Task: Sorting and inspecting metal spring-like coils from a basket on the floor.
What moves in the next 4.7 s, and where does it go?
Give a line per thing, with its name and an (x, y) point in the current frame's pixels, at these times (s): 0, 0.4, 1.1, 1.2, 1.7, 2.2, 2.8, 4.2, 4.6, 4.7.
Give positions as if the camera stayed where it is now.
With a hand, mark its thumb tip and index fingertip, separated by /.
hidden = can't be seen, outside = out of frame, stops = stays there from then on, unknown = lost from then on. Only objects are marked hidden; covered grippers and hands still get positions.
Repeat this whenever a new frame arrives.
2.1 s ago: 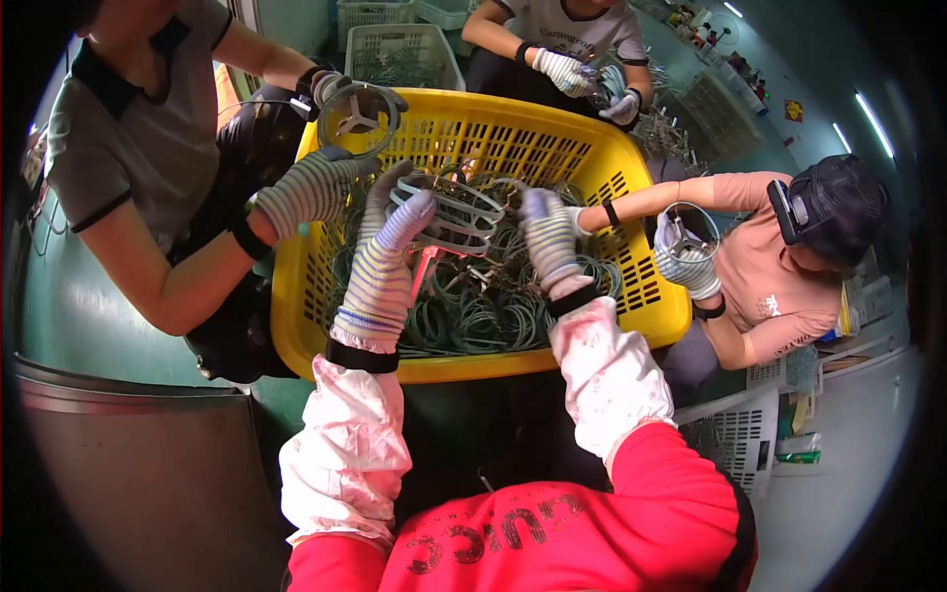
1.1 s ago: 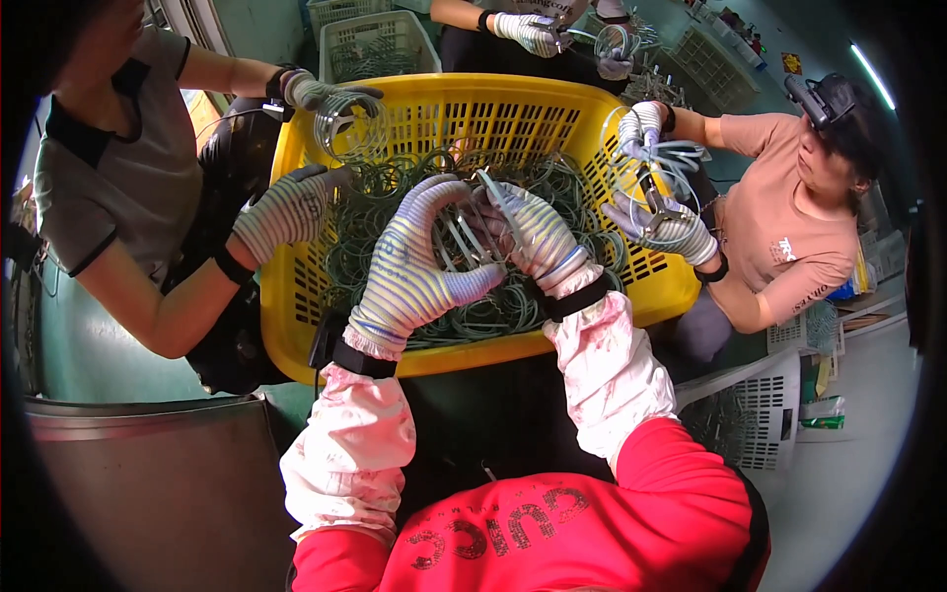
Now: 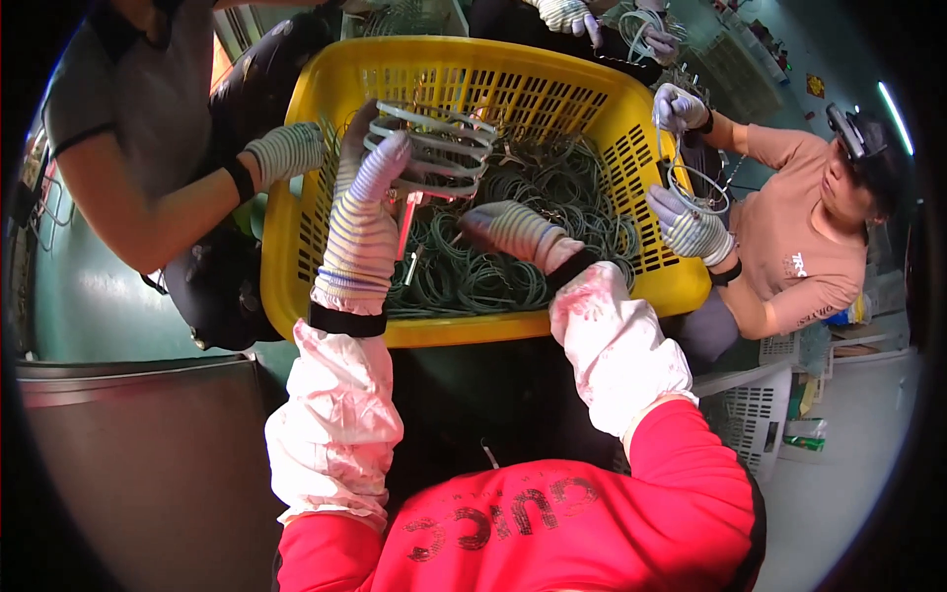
coil-like metal ring cage: (434, 154) (434, 141) (467, 159) (468, 169) (511, 199) (512, 207) (515, 206) (476, 203) stops
pale blue-gray ring: (436, 120) (435, 103) (476, 130) (479, 141) (529, 196) hidden hidden hidden hidden hidden
pale blue-gray ring: hidden hidden (558, 172) (560, 165) (559, 187) (537, 200) (538, 200) hidden hidden hidden
left hand: (396, 136)/(379, 100) (384, 124)/(401, 106) (430, 146)/(423, 107) (438, 158)/(423, 117) (532, 248)/(505, 161) (534, 248)/(510, 166) (529, 248)/(510, 167) (515, 328)/(504, 294) (501, 322)/(501, 299) (500, 319)/(499, 299)
right hand: (466, 218)/(466, 234) (489, 275)/(488, 270) (567, 174)/(563, 169) (598, 163)/(583, 150) (608, 165)/(586, 164) (583, 189)/(571, 181) (553, 193)/(539, 196) (491, 266)/(490, 242) stops

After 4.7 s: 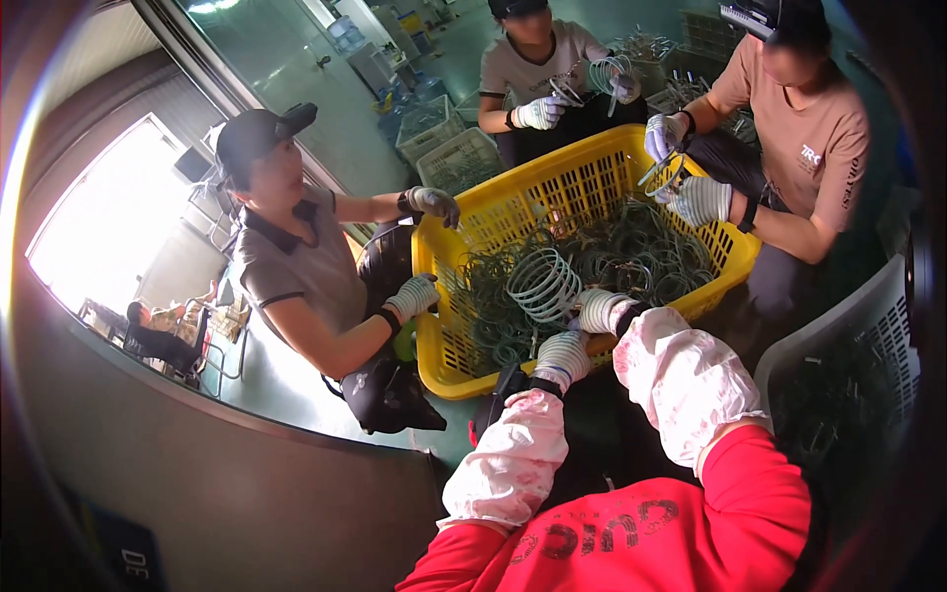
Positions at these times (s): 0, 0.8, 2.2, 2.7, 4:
coil-like metal ring cage: (543, 286) (699, 200) (839, 461) hidden hidden
left hand: (582, 356)/(580, 344) (574, 353)/(577, 342) (547, 344)/(556, 334) (560, 349)/(565, 334) (588, 363)/(589, 359)
right hand: (569, 325)/(569, 312) (678, 244)/(669, 221) (811, 505)/(812, 506) (843, 474)/(841, 482) (631, 303)/(631, 291)

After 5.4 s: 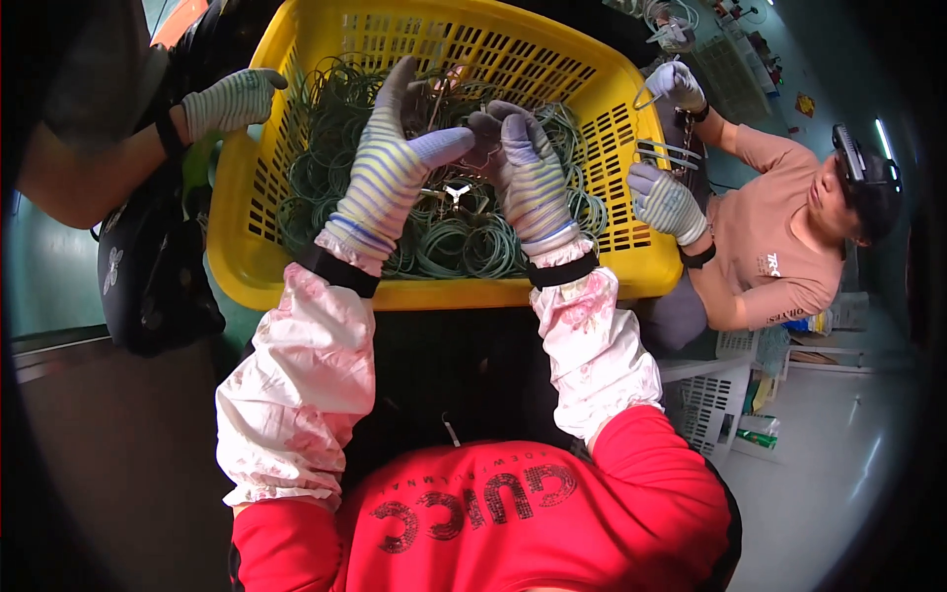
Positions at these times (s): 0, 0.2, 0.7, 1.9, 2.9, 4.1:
three-pronged metal frame with wavy arms: (444, 126) (440, 130) (463, 169) (455, 199) (452, 153) (454, 168)
left hand: (472, 135)/(416, 69) (466, 146)/(423, 52) (474, 149)/(464, 92) (466, 154)/(496, 151) (501, 175)/(428, 92) (531, 213)/(439, 70)
right hand: (520, 117)/(497, 108) (529, 124)/(502, 107) (547, 120)/(516, 108) (520, 120)/(497, 143) (536, 122)/(518, 111) (526, 123)/(504, 115)

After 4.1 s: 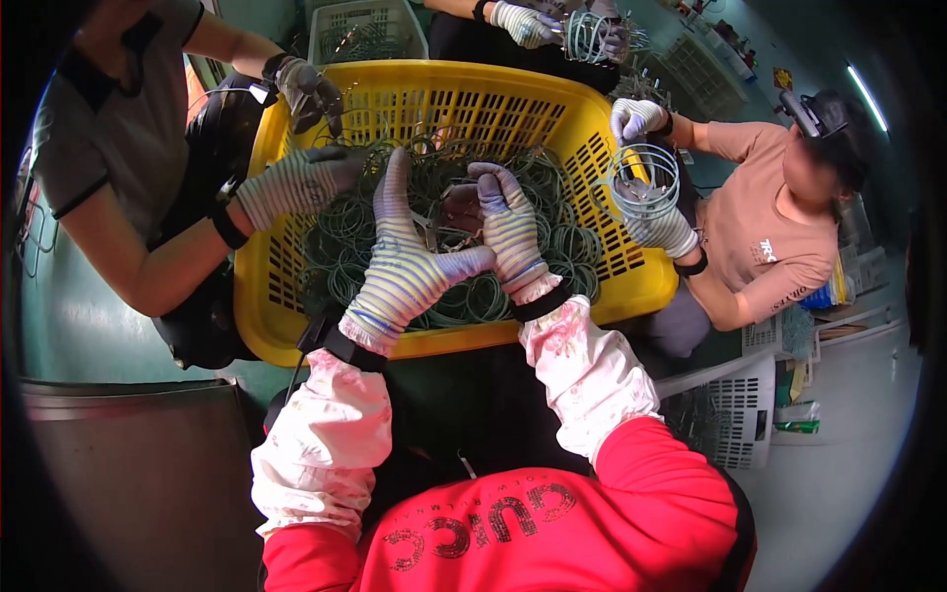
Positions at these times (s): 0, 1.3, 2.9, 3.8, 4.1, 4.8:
three-pronged metal frame with wavy arms: (441, 225) (441, 230) (426, 191) (422, 200) (438, 226) (449, 237)
pale blue-gray ring: hidden hidden hidden (510, 188) (499, 185) (456, 213)
left hand: (491, 255)/(400, 149) (485, 269)/(417, 164) (487, 233)/(395, 127) (468, 224)/(385, 145) (471, 256)/(416, 159) (467, 272)/(435, 183)
right hand: (488, 176)/(471, 172) (480, 187)/(465, 196) (572, 264)/(577, 264) (542, 161)/(524, 175) (552, 166)/(526, 190) (462, 236)/(454, 238)

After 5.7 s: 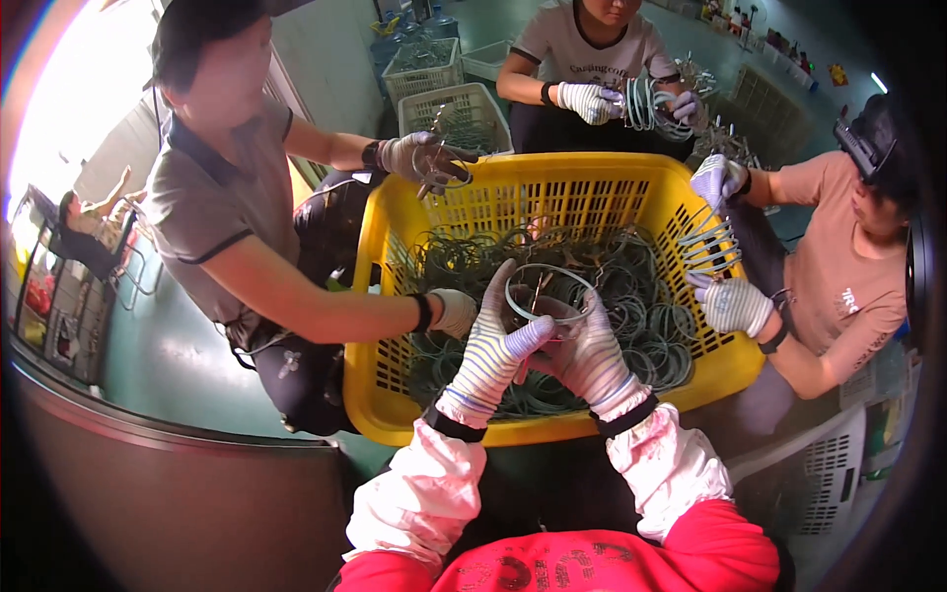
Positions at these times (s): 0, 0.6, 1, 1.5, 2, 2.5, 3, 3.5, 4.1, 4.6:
pale blue-gray ring: (549, 293) (540, 291) (542, 294) (526, 308) (548, 323) stops
left hand: (546, 322)/(506, 266) (545, 312)/(502, 262) (551, 320)/(515, 267) (529, 330)/(501, 288) (533, 317)/(526, 271) (528, 309)/(527, 282) (521, 316)/(511, 276) (524, 313)/(520, 281) (513, 308)/(512, 276) (509, 308)/(512, 278)
right hand: (592, 285)/(535, 295) (581, 292)/(571, 278) (579, 300)/(580, 277) (558, 316)/(555, 296) (575, 301)/(550, 285) (605, 292)/(580, 265) (597, 286)/(577, 266) (600, 289)/(577, 272) (590, 288)/(573, 275) (589, 289)/(575, 277)

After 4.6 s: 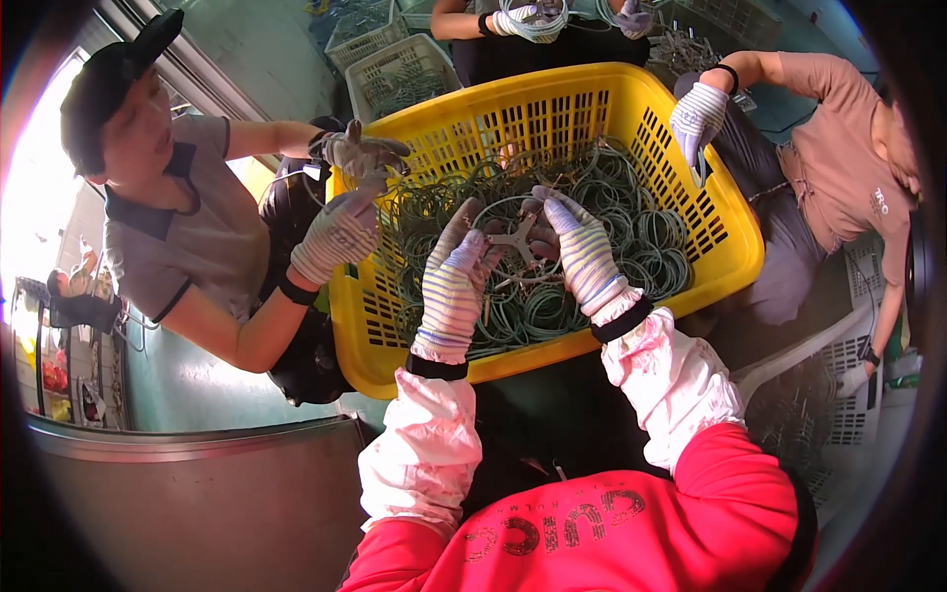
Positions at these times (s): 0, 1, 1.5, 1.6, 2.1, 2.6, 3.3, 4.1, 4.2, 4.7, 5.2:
three-pronged metal frame with wavy arms: (515, 240) (530, 258) (507, 242) (501, 250) (503, 251) (487, 247) (474, 238) (491, 250) (494, 253) (503, 253) (505, 256)
pale blue-gray ring: (515, 238) (535, 275) (514, 251) (505, 251) (504, 249) (493, 244) (477, 234) (464, 262) (465, 266) (494, 259) (499, 259)
pale blue-gray ring: hidden hidden hidden hidden hidden hidden hidden (597, 197) (589, 207) (544, 228) (509, 252)
left hand: (472, 233)/(471, 204) (494, 238)/(524, 223) (485, 267)/(470, 189) (469, 257)/(468, 191) (469, 238)/(463, 205) (434, 218)/(459, 199) (418, 213)/(442, 192) (493, 265)/(439, 204) (511, 274)/(460, 202) (543, 280)/(484, 196) (541, 281)/(488, 206)
right hand: (553, 199)/(538, 191) (531, 234)/(512, 238) (542, 209)/(503, 231) (541, 214)/(505, 247) (546, 221)/(523, 254) (540, 212)/(525, 236) (579, 279)/(574, 266) (559, 179)/(543, 175) (553, 186)/(536, 182) (526, 221)/(514, 200) (523, 235)/(511, 214)

